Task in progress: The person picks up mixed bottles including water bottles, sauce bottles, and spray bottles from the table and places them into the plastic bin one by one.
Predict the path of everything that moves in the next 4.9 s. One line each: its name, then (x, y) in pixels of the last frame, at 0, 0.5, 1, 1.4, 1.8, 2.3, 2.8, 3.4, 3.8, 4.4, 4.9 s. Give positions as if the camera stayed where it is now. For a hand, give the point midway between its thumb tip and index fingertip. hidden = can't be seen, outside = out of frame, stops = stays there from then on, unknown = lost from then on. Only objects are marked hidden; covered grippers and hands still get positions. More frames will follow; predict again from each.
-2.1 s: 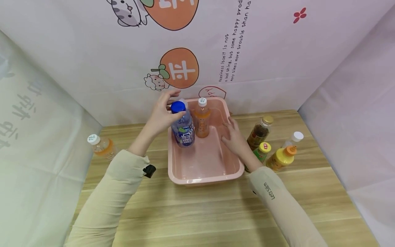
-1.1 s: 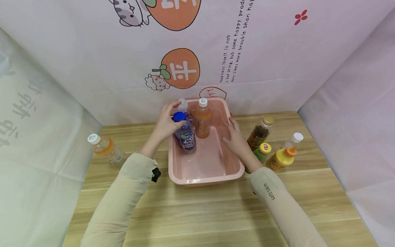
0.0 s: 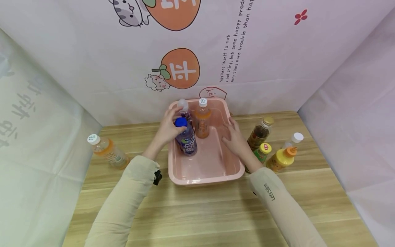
left hand: (188, 117) (189, 118) (191, 118) (191, 117) (191, 118) (189, 118) (176, 119) (142, 114) (110, 116) (90, 125) (93, 132)

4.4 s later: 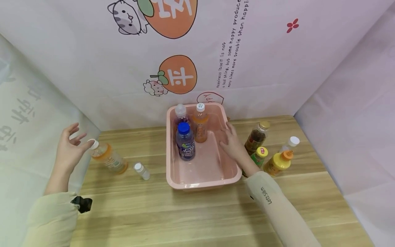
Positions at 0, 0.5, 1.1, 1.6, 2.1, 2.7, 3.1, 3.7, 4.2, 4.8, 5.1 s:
large orange drink bottle with white cap: (110, 158) (110, 157) (110, 158) (111, 157) (111, 155) (111, 139) (120, 125) (156, 119) (186, 127) (205, 137) (207, 141)
left hand: (89, 130) (92, 136) (95, 136) (95, 136) (92, 133) (95, 113) (110, 94) (147, 76) (187, 84) (213, 102) (216, 109)

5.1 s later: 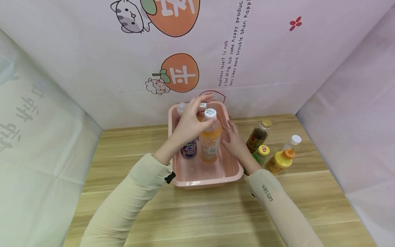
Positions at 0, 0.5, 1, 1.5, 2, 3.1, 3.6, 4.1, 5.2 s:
left hand: (218, 108) (217, 113) (212, 117) (212, 118) (212, 118) (212, 117) (212, 117) (210, 115) (185, 118)

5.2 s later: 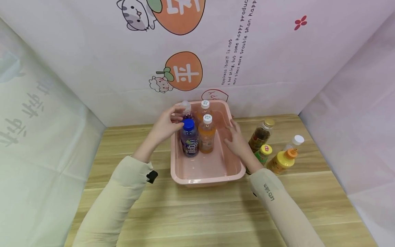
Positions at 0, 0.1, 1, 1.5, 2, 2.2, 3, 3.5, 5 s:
small white bottle: (146, 165) (146, 165) (146, 165) (146, 165) (148, 167) (148, 167) (147, 166) (144, 157) (183, 128)
left hand: (188, 116) (184, 117) (152, 137) (150, 149) (150, 156) (151, 157) (148, 154) (141, 145) (184, 111)

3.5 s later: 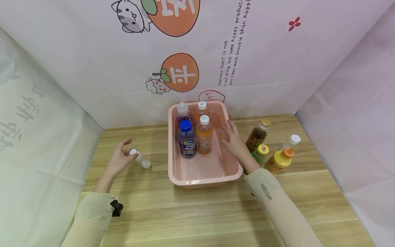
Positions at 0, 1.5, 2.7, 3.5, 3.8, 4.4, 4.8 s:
small white bottle: (141, 158) (178, 130) (210, 145) (214, 146) (215, 145) (217, 146) (219, 147)
left hand: (138, 146) (180, 113) (223, 133) (225, 134) (225, 133) (227, 135) (229, 136)
right hand: (226, 133) (226, 133) (228, 130) (228, 129) (228, 129) (231, 128) (232, 127)

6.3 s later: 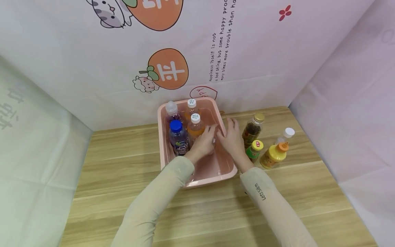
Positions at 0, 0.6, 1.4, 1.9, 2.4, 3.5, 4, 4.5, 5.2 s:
left hand: (220, 133) (220, 133) (220, 131) (222, 127) (199, 122) (170, 130) stops
right hand: (226, 123) (226, 123) (226, 121) (227, 122) (226, 122) (228, 123) (228, 124) (224, 123) (252, 111)

